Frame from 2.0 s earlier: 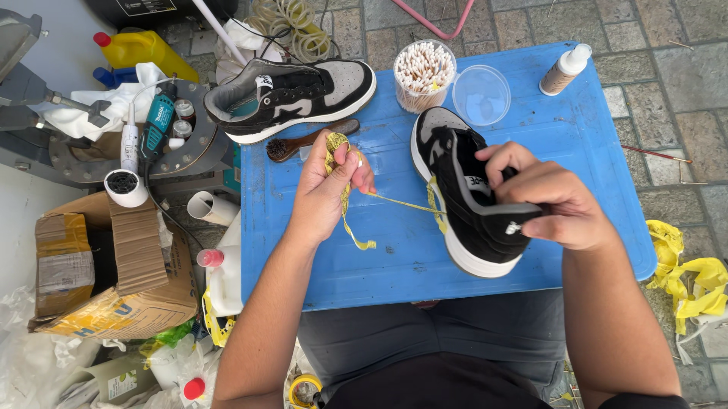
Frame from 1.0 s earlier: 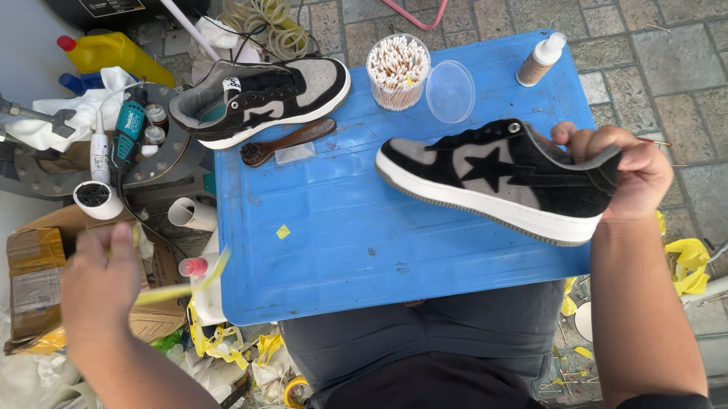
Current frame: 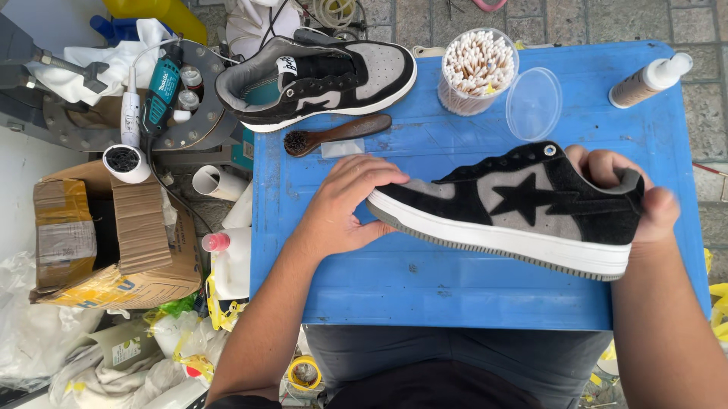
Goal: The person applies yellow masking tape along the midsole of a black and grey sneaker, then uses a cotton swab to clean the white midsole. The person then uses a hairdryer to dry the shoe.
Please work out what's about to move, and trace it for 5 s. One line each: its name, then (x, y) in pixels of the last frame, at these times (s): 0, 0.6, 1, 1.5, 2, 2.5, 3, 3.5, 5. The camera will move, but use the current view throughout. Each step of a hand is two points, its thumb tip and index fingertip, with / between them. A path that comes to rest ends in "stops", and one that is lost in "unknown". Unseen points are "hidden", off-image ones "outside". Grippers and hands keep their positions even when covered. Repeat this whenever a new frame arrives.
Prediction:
black and grey sneaker: (512, 210) (508, 214) (501, 215) (503, 215) (497, 222) (485, 191) (462, 176) (455, 174) (449, 175)
yellow craft knife: hidden hidden hidden hidden hidden hidden (618, 219) (628, 247) (435, 265)
left hand: (398, 233)/(402, 179) (400, 230)/(400, 174) (442, 245)/(445, 218) (442, 235)/(439, 200) (457, 263)/(469, 230) (391, 213)/(421, 178) (398, 216)/(401, 179) (401, 219)/(396, 179) (394, 221)/(388, 183)
right hand: (664, 193)/(623, 201) (624, 198)/(616, 214) (620, 203)/(616, 218) (621, 202)/(617, 219) (616, 206)/(608, 223) (623, 147)/(600, 151) (614, 222)/(621, 213) (616, 238)/(624, 233) (413, 264)/(423, 222)

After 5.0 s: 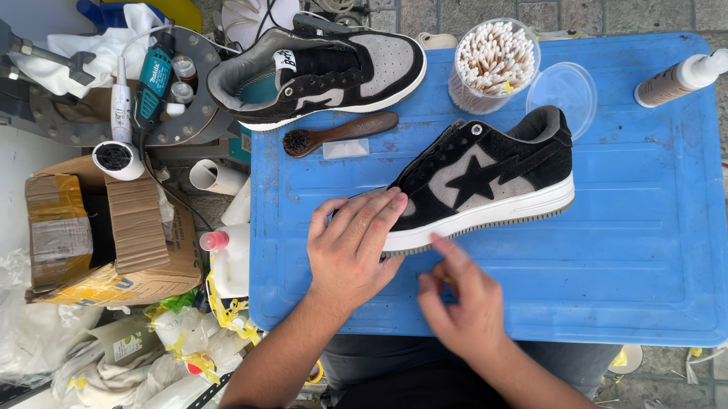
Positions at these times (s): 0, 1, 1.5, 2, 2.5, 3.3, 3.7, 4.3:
black and grey sneaker: (466, 185) (452, 193) (448, 195) (402, 199) (405, 191) stops
yellow craft knife: (450, 282) (431, 301) (421, 310) (563, 240) stops
cotton swab: hidden hidden hidden hidden hidden (411, 252) (410, 252) (388, 272)
left hand: (405, 232)/(400, 196) (396, 244)/(390, 211) (391, 246)/(384, 215) (361, 252)/(348, 225) (364, 254)/(343, 213) (369, 253)/(345, 217) stops
right hand: (425, 277)/(436, 234) (409, 308)/(406, 271) (413, 313)/(409, 284) (578, 187)/(578, 181) (486, 39)/(488, 38) (420, 264)/(423, 251) (413, 266)/(416, 255) (406, 274)/(407, 263)

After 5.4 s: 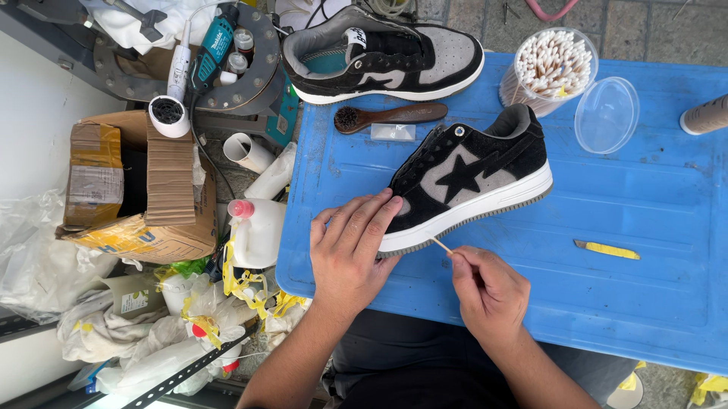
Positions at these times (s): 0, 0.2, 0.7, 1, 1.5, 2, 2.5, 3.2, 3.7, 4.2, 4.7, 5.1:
cotton swab: (444, 247) (440, 251) (451, 240) (451, 240) (450, 240) (426, 266) (413, 317) (460, 269) (429, 287) (455, 242) (448, 241) (593, 176)
left hand: (410, 243)/(398, 198) (411, 243)/(397, 198) (408, 242)/(396, 198) (407, 243)/(395, 199) (407, 244)/(396, 197) (405, 250)/(399, 200) (404, 248)/(390, 203) (405, 249)/(389, 208) (406, 246)/(388, 206) (407, 246)/(385, 210) (410, 245)/(380, 214) (410, 245)/(383, 217)
right hand: (452, 259)/(449, 257) (450, 259)/(450, 257) (454, 253)/(454, 240) (454, 254)/(453, 240) (457, 253)/(454, 241) (453, 268)/(445, 264) (426, 307)/(425, 307) (477, 271)/(466, 274) (451, 284)/(449, 288) (459, 252)/(460, 246) (455, 248)/(453, 244) (606, 190)/(607, 192)

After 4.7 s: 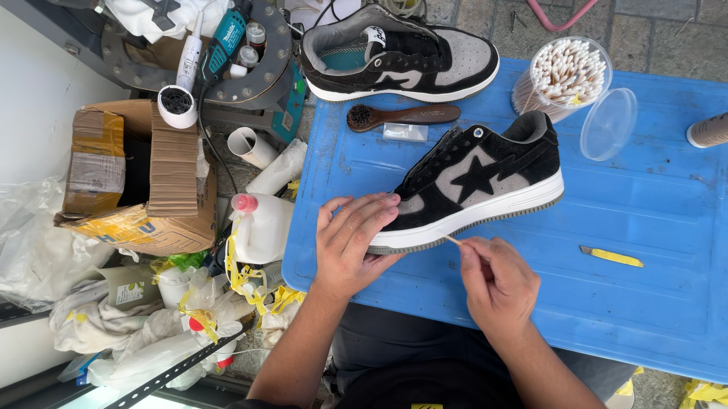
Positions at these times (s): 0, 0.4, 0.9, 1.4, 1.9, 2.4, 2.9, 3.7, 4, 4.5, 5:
black and grey sneaker: (468, 184) (471, 188) (473, 191) (468, 209) (464, 217) (455, 223) (469, 215) (483, 204) (483, 201) (486, 205) (488, 207)
cotton swab: (454, 240) (600, 181) (510, 241) (640, 228) (654, 253) stops
left hand: (418, 242)/(392, 209) (418, 242)/(394, 212) (412, 251)/(384, 213) (404, 263)/(394, 229) (383, 252)/(337, 195) (475, 283)/(479, 172) (491, 243)/(480, 173) (482, 162)/(475, 188) (478, 164)/(473, 186) (508, 194)/(470, 168) (513, 206)/(453, 178)
right hand: (462, 246)/(460, 243) (612, 195)/(612, 197) (526, 252)/(531, 247) (650, 245)/(679, 228) (520, 244)/(549, 203) (550, 263)/(591, 201) (569, 252)/(603, 195) (525, 251)/(597, 188) (475, 298)/(498, 249) (509, 270)/(543, 248) (512, 254)/(549, 215)

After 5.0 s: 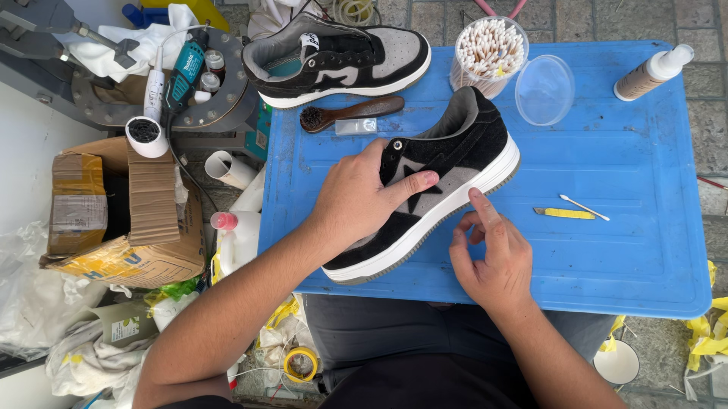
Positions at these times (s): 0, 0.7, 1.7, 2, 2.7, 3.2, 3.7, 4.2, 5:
black and grey sneaker: (423, 189) (419, 190) (419, 190) (418, 190) (418, 190) (428, 188) (405, 190) (384, 195) (384, 195)
white and pink hairdryer: (147, 132) (147, 132) (147, 132) (147, 132) (147, 132) (147, 132) (147, 132) (147, 132) (141, 74)
left hand: (438, 183)/(392, 168) (435, 182)/(390, 166) (428, 179)/(393, 168) (428, 179)/(396, 165) (429, 180)/(398, 164) (424, 176)/(413, 164) (423, 206)/(392, 162) (283, 152)/(261, 133) (162, 85)/(111, 60)
right hand: (459, 232)/(477, 187) (448, 234)/(452, 192) (440, 239)/(437, 201) (431, 248)/(420, 215) (442, 241)/(442, 210) (497, 249)/(502, 241) (524, 231)/(513, 252) (563, 216)/(559, 227) (556, 206)/(552, 223)

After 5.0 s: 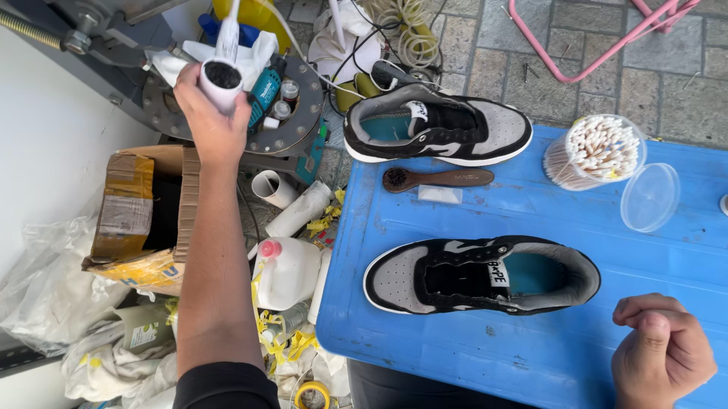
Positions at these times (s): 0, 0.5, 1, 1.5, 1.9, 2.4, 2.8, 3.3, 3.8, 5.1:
black and grey sneaker: (481, 276) (481, 276) (481, 276) (481, 276) (491, 257) (505, 242) (509, 238) (509, 235) stops
white and pink hairdryer: (222, 82) (199, 227) outside outside (642, 372) (687, 334) (664, 322) (581, 319) (644, 311) (581, 308)
left hand: (243, 98)/(201, 68) (227, 211)/(135, 169) (176, 397)/(180, 364) (449, 341)/(439, 295) (504, 266)/(490, 224) (526, 238)/(507, 210) (533, 233)/(515, 208) (532, 231)/(511, 209) stops
right hand: (651, 312)/(639, 325) (547, 365)/(569, 373) outside/(281, 404) outside/(519, 377) outside/(571, 372) (638, 376)/(647, 347) (608, 361)/(635, 336) (555, 368)/(565, 335) (590, 348)/(612, 333) (564, 358)/(555, 326)

